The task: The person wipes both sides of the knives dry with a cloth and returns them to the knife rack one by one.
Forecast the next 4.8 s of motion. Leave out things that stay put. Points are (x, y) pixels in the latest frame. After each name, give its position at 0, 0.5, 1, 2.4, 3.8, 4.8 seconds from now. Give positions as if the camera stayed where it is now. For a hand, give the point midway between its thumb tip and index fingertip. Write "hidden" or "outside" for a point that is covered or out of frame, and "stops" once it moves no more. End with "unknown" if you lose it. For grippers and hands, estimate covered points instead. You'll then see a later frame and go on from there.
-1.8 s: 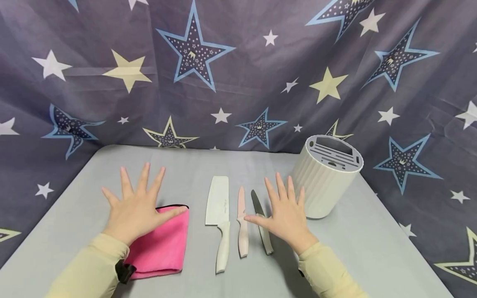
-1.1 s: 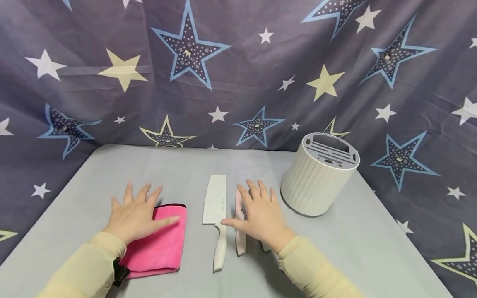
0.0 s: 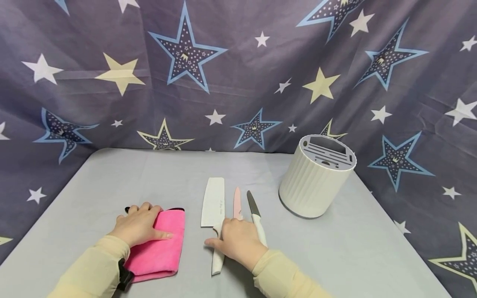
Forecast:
pink cloth with black trim: (153, 246) (153, 246) (153, 246) (166, 209) (163, 168) (196, 182)
white cleaver: (216, 216) (215, 216) (220, 212) (232, 201) (219, 200) (218, 203)
left hand: (163, 224) (163, 223) (161, 228) (160, 186) (150, 153) (200, 176)
right hand: (212, 237) (216, 241) (221, 229) (235, 210) (227, 213) (223, 216)

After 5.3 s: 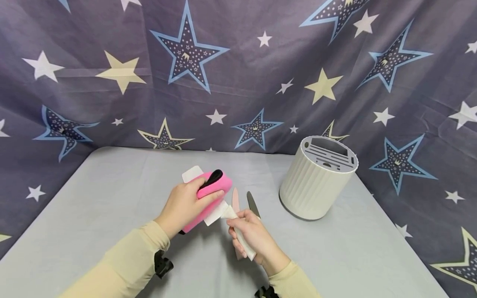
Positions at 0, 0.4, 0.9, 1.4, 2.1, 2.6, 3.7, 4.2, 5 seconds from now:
pink cloth with black trim: (204, 203) (206, 207) (206, 207) (206, 207) (208, 208) (208, 205) (213, 202) (213, 201) (199, 194)
white cleaver: (219, 211) (223, 214) (223, 214) (225, 214) (227, 214) (225, 212) (229, 209) (228, 209) (222, 210)
left hand: (213, 185) (213, 190) (209, 190) (207, 191) (209, 194) (207, 191) (211, 188) (212, 186) (195, 181)

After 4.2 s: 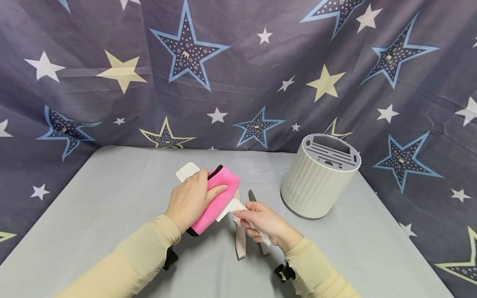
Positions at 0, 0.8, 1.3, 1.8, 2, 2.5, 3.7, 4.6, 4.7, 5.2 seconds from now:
pink cloth with black trim: (213, 200) (200, 193) (189, 189) (179, 187) (177, 186) (178, 186) (196, 196) (207, 202) (208, 202) (215, 205)
left hand: (212, 185) (195, 180) (184, 177) (173, 175) (171, 174) (174, 174) (197, 182) (208, 189) (208, 190) (211, 196)

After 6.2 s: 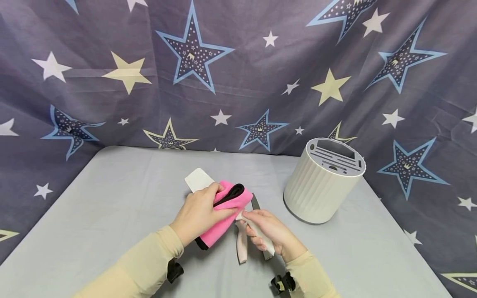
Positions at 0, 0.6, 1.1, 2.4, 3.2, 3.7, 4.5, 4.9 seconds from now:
pink cloth with black trim: (223, 214) (219, 209) (215, 203) (195, 189) (185, 186) (175, 181) (188, 185) (192, 187)
white cleaver: (239, 216) (235, 217) (231, 214) (232, 215) (233, 218) (235, 213) (232, 206) (228, 205)
left hand: (224, 200) (219, 196) (214, 191) (191, 176) (178, 172) (161, 163) (170, 165) (171, 165)
right hand: (235, 217) (237, 218) (238, 218) (240, 221) (243, 225) (245, 221) (243, 215) (238, 215)

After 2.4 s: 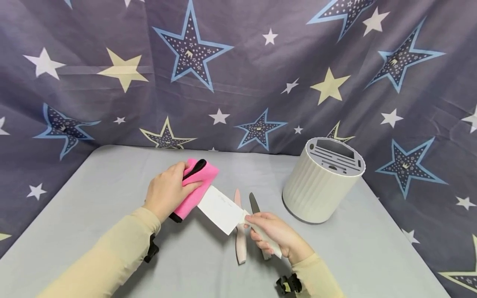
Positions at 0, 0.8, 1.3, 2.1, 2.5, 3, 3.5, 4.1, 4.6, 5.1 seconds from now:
pink cloth with black trim: (193, 190) (183, 186) (173, 181) (186, 186) (190, 187) (194, 188) (199, 190) (205, 191) (211, 194) (215, 197)
white cleaver: (231, 215) (232, 219) (234, 213) (231, 206) (227, 206) (227, 204) (226, 200) (221, 191) (220, 184) (222, 186)
left hand: (189, 176) (176, 172) (158, 163) (167, 165) (168, 165) (181, 169) (184, 169) (187, 169) (192, 170) (198, 174)
right hand: (240, 222) (242, 226) (245, 222) (242, 216) (238, 216) (237, 215) (234, 212) (229, 202) (228, 195) (229, 196)

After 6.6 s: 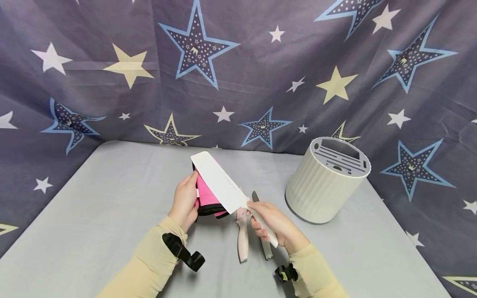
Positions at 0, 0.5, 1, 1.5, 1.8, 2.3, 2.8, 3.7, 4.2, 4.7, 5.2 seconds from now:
pink cloth with black trim: (209, 191) (205, 187) (201, 186) (203, 188) (208, 194) (215, 198) (220, 203) (228, 208) (232, 212) (236, 216) (237, 219)
white cleaver: (232, 197) (236, 205) (239, 210) (239, 210) (237, 207) (236, 202) (234, 198) (237, 192) (238, 188) (242, 181) (242, 184)
left hand: (196, 171) (190, 169) (187, 170) (188, 172) (195, 175) (201, 178) (205, 181) (213, 188) (218, 192) (223, 195) (225, 198)
right hand: (240, 209) (246, 215) (250, 221) (249, 221) (247, 218) (245, 214) (242, 211) (243, 206) (244, 202) (248, 196) (249, 197)

